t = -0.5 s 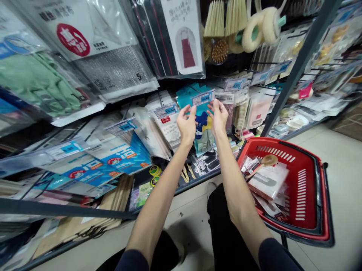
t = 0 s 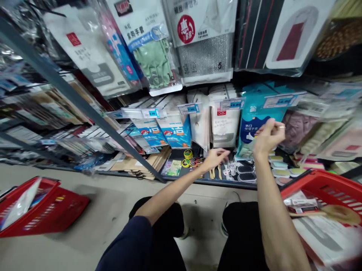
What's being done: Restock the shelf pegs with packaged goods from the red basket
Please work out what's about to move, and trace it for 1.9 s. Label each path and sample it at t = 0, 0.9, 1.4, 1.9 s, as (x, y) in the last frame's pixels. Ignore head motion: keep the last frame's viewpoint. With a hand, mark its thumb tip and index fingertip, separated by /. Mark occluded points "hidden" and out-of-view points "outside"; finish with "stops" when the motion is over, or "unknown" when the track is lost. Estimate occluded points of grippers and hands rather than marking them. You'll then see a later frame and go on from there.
left hand: (230, 149)/(230, 152) (199, 132)/(189, 124) (198, 130)/(193, 127) (197, 132)/(197, 127)
right hand: (275, 120)/(270, 126) (201, 134)/(209, 130) (206, 135)/(214, 129) (205, 141)/(211, 131)

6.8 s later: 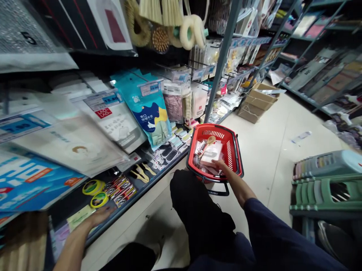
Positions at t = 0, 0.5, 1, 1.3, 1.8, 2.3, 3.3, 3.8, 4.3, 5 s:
white cloth pack with red logo: hidden (222, 157) (189, 151) (113, 201) (92, 216) (109, 195) (108, 188) (118, 188) (107, 178) (120, 178)

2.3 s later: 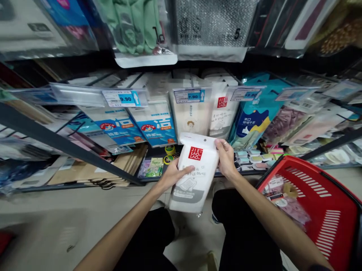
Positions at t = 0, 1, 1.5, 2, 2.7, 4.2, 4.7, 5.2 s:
white cloth pack with red logo: (193, 173) (194, 166) (198, 171) (193, 156) (197, 161) (211, 156) (215, 162) (227, 155)
left hand: (193, 167)/(192, 162) (185, 156)/(189, 157) (189, 160)/(192, 158) (191, 152)/(190, 149) (192, 156)/(191, 156) unknown
right hand: (214, 141)/(212, 143) (206, 153)/(204, 147) (205, 153)/(205, 148) (205, 155)/(204, 154) (206, 149)/(204, 145) (221, 143)/(221, 142) (224, 144)/(221, 144) (244, 126)/(240, 127)

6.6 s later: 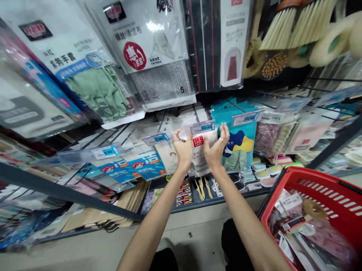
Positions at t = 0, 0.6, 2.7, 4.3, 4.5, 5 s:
small red and black shoe polish box: hidden hidden (291, 233) (302, 219) (251, 200) (166, 207)
left hand: (190, 133)/(182, 129) (194, 154)/(189, 136) (188, 222)/(189, 213) (183, 216)/(184, 210) (181, 206)/(186, 199) (161, 209)/(166, 200)
right hand: (207, 138)/(219, 126) (197, 154)/(203, 140) (287, 223)/(299, 241) (303, 219)/(310, 209) (260, 209)/(264, 193) (166, 194)/(172, 183)

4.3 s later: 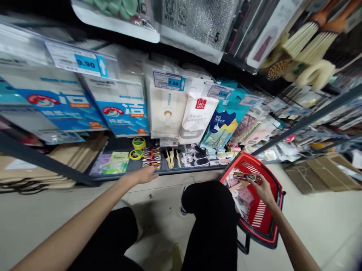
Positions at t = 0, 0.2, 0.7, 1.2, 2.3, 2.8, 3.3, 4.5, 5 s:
small red and black shoe polish box: (248, 178) (233, 162) (158, 158) (148, 146) (157, 140) (157, 141) (157, 140) (152, 160) (151, 163)
left hand: (159, 174)/(159, 171) (172, 161)/(174, 157) (154, 159)/(155, 153) (144, 146)/(138, 141) (144, 147)/(138, 134) (144, 147)/(138, 135) (140, 144)/(140, 137) (148, 164)/(145, 161) (145, 165)/(143, 161)
right hand: (250, 177)/(253, 173) (239, 167)/(242, 158) (163, 146)/(166, 139) (159, 159)/(160, 147) (172, 146)/(176, 136) (172, 146)/(175, 136) (171, 146)/(174, 138) (160, 161)/(159, 159) (160, 164)/(160, 163)

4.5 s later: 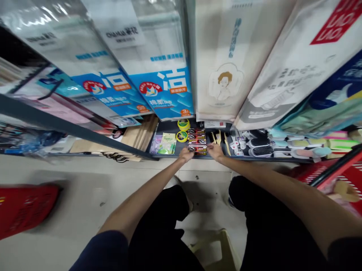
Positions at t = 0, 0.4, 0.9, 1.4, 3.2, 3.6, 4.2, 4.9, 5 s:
comb in pastel card package: hidden hidden hidden hidden (336, 230) outside hidden (190, 159) (192, 153)
left hand: (195, 153)/(192, 149) (192, 152)/(190, 148) (191, 153)/(190, 148) (192, 153)/(190, 148) (212, 196)/(205, 182) (212, 185)/(206, 170) (225, 165)/(222, 160) (182, 140)/(184, 139) (190, 147)/(190, 141)
right hand: (207, 150)/(206, 148) (207, 152)/(206, 151) (207, 153)/(207, 151) (207, 153)/(205, 149) (323, 228)/(326, 228) unknown

